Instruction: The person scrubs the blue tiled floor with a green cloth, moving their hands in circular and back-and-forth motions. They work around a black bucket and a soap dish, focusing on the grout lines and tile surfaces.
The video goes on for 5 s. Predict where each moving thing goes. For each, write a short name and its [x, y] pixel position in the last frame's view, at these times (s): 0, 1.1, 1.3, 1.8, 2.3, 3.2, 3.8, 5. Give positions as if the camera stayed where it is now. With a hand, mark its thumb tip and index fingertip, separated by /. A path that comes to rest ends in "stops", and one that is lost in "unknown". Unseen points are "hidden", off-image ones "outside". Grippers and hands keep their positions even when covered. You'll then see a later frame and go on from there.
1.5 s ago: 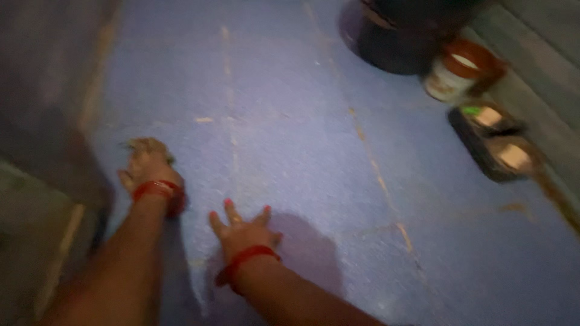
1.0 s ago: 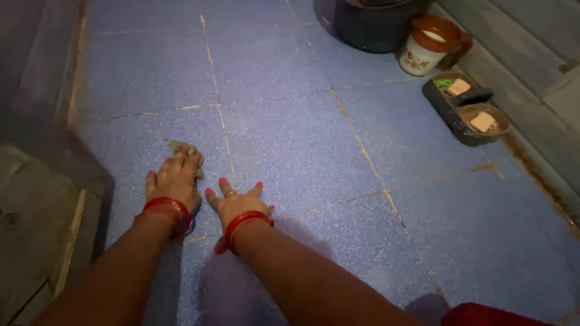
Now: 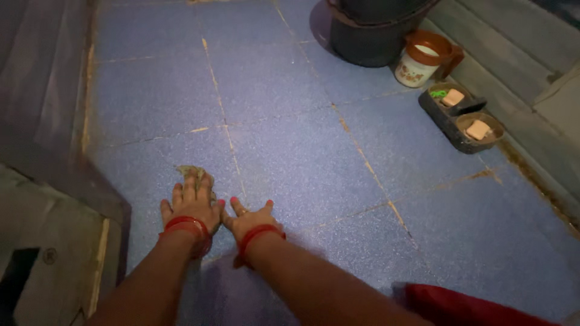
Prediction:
green cloth: [195, 177] [190, 210] [190, 211] [182, 210] [135, 264] [182, 235] outside [265, 223]
left hand: [222, 202]/[206, 176] [239, 226]/[205, 204] [238, 225]/[206, 204] [222, 218]/[195, 200] [191, 248]/[150, 244] [210, 245]/[179, 227] outside [272, 254]/[266, 223]
right hand: [241, 270]/[222, 209] [241, 244]/[212, 199] [245, 242]/[212, 199] [241, 244]/[221, 204] [249, 248]/[229, 208] [253, 230]/[236, 213] [266, 240]/[231, 223] [301, 249]/[285, 199]

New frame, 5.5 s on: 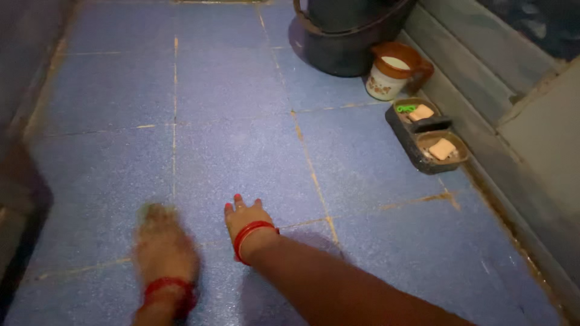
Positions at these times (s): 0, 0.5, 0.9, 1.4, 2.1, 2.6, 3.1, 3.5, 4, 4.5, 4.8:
green cloth: [159, 216] [183, 166] [161, 165] [161, 165] [171, 182] [180, 200] [191, 206] [170, 194] [85, 209] [83, 212] [180, 219]
left hand: [179, 232]/[167, 209] [198, 189]/[190, 163] [190, 187]/[175, 163] [197, 189]/[177, 162] [177, 209]/[177, 186] [190, 234]/[187, 202] [203, 246]/[199, 208] [191, 229]/[178, 198] [127, 221]/[96, 204] [118, 232]/[98, 207] [181, 261]/[179, 225]
right hand: [245, 259]/[232, 209] [230, 257]/[233, 194] [218, 255]/[227, 188] [211, 249]/[225, 185] [210, 237]/[226, 184] [210, 237]/[220, 188] [224, 239]/[211, 195] [211, 251]/[204, 204] [215, 253]/[208, 206] [213, 250]/[206, 206] [209, 252]/[210, 206]

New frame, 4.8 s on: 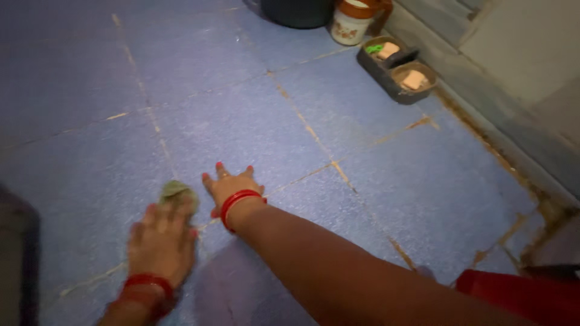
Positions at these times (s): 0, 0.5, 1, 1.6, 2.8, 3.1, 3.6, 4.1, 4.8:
green cloth: [179, 195] [243, 163] [251, 139] [249, 139] [232, 173] [171, 184] [177, 209] [171, 219] [144, 211]
left hand: [192, 234]/[179, 202] [245, 200]/[246, 165] [244, 161]/[256, 142] [248, 165]/[246, 142] [259, 212]/[245, 178] [206, 213]/[179, 187] [218, 234]/[186, 206] [212, 246]/[181, 221] [200, 226]/[161, 205]
right hand: [219, 218]/[206, 175] [264, 215]/[258, 158] [260, 215]/[258, 157] [261, 216]/[259, 170] [275, 208]/[259, 163] [275, 193]/[254, 165] [255, 207]/[238, 184] [229, 261]/[217, 197] [229, 256]/[210, 193]

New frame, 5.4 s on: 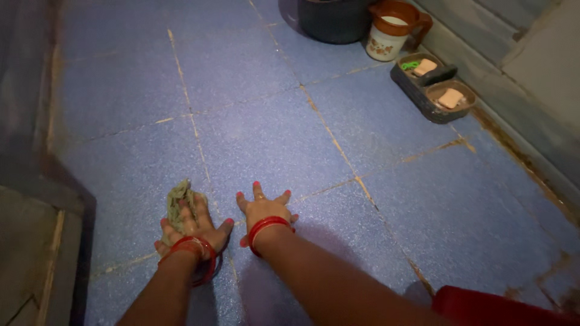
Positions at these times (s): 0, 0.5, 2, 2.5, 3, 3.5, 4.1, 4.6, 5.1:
green cloth: [183, 201] [180, 200] [283, 150] [326, 159] [412, 168] [447, 149] [503, 157] [508, 157] [547, 192]
left hand: [233, 222]/[196, 197] [235, 225]/[197, 198] [308, 171]/[293, 149] [341, 192]/[332, 163] [400, 191]/[417, 175] [436, 182]/[455, 164] [480, 169]/[493, 167] [499, 183]/[510, 173] [528, 219]/[538, 209]
right hand: [246, 249]/[239, 192] [243, 248]/[237, 192] [354, 213]/[341, 170] [379, 217]/[377, 175] [427, 221]/[441, 175] [465, 226]/[465, 179] [476, 223]/[490, 182] [479, 222]/[528, 181] [551, 212]/outside

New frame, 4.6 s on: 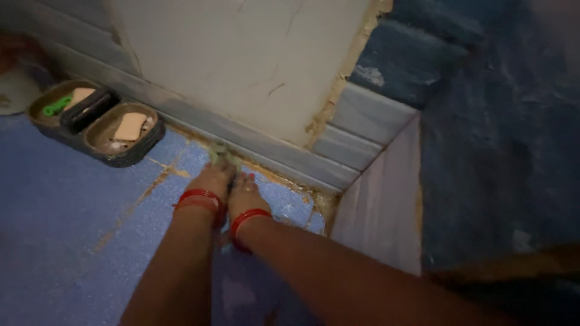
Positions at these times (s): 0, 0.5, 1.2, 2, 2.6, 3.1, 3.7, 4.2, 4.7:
green cloth: [220, 156] [261, 172] [168, 212] outside outside outside outside outside outside
left hand: [229, 186]/[234, 167] [262, 209]/[268, 189] [165, 255]/[182, 221] outside outside outside outside outside outside
right hand: [228, 243]/[242, 173] [260, 203]/[283, 172] [226, 261]/[215, 210] outside/[28, 315] outside outside outside outside outside

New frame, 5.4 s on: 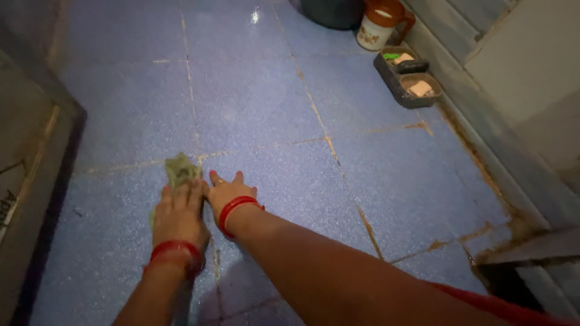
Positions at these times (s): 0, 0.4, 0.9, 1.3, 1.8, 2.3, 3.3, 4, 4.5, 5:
green cloth: [182, 173] [181, 174] [180, 182] [75, 194] [83, 192] [119, 200] [183, 171] [91, 168] [146, 140] [148, 174]
left hand: [188, 218]/[194, 181] [189, 217]/[197, 182] [176, 231]/[190, 195] [115, 218]/[94, 189] [115, 218]/[93, 190] [155, 233]/[145, 203] [168, 216]/[189, 179] [132, 186]/[115, 168] [161, 168]/[160, 142] [136, 224]/[154, 189]
right hand: [226, 215]/[202, 183] [217, 230]/[207, 187] [211, 243]/[203, 183] [211, 242]/[202, 182] [209, 247]/[207, 185] [214, 242]/[199, 186] [207, 241]/[202, 187] stops

